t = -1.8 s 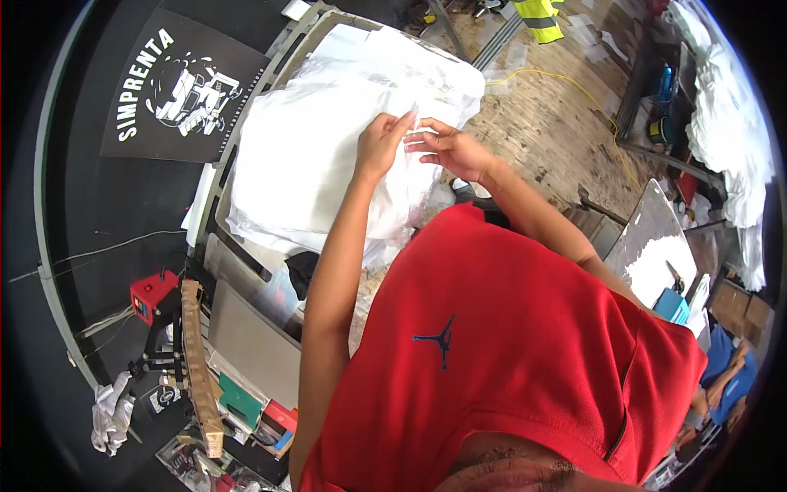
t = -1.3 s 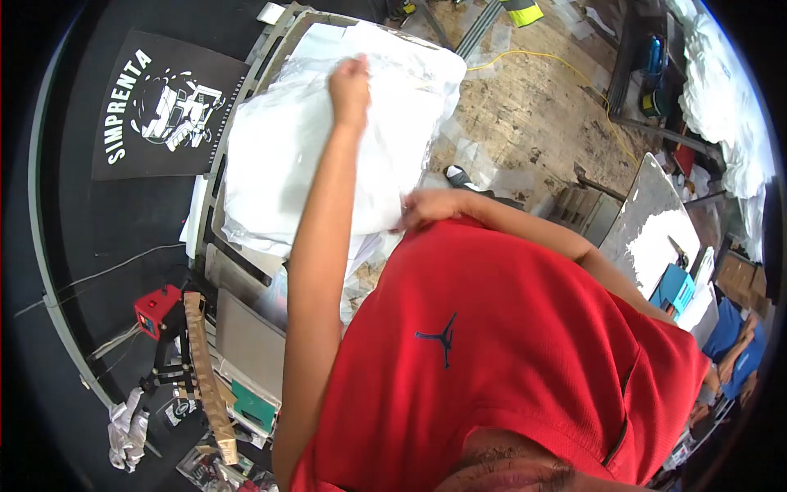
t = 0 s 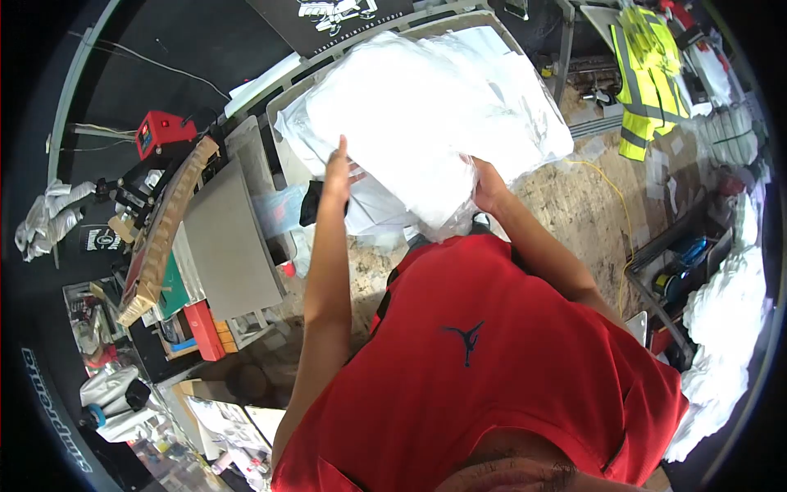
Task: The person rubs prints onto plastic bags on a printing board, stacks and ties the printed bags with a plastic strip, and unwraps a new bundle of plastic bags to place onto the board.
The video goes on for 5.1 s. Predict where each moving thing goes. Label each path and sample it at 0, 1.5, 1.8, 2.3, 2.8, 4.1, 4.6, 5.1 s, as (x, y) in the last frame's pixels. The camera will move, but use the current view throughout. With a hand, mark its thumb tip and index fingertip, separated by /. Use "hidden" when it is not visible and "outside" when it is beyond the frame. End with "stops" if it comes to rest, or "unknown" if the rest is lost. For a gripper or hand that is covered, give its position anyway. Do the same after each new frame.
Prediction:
stack of white bags: (403, 123) (507, 174) (483, 149) (466, 126) (429, 114) (427, 120) stops
clear plastic wrapper: (403, 129) outside hidden (678, 265) (557, 252) stops
single white tote bag: hidden hidden hidden hidden hidden (276, 265) (226, 297) (232, 280)
right hand: (463, 152)/(448, 153) (566, 229)/(552, 213) (552, 211)/(543, 195) (535, 194)/(523, 183) (442, 159)/(435, 154) (365, 239)/(361, 223) (254, 277)/(254, 272) (242, 260)/(249, 257)

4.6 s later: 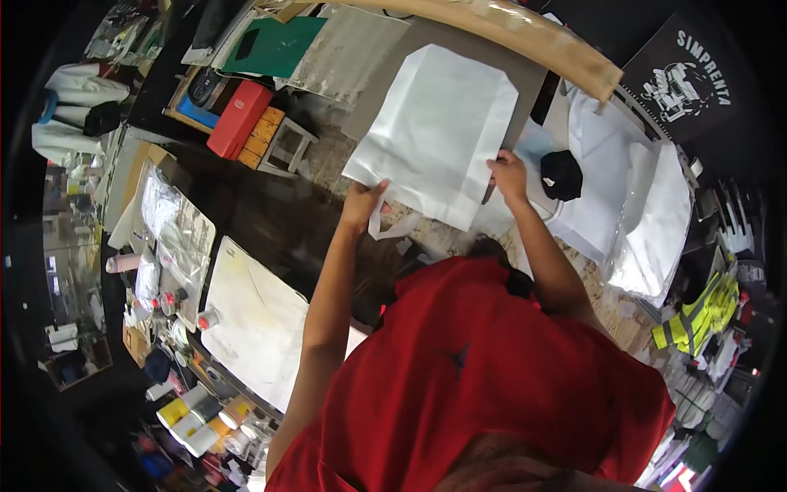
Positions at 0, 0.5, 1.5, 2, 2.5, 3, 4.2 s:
single white tote bag: (433, 135) (432, 124) (462, 117) (456, 118) (462, 116) (426, 120) (436, 111)
left hand: (388, 177)/(388, 176) (324, 142)/(329, 152) (254, 38)/(238, 41) (254, 40)/(239, 42) (258, 35)/(236, 37) (362, 104)/(356, 103) (382, 108)/(371, 108)
right hand: (488, 158)/(489, 154) (489, 131)/(497, 139) (485, 133)/(502, 140) (485, 133)/(501, 139) (487, 135)/(500, 141) (489, 145)/(503, 151) (485, 147)/(494, 153)

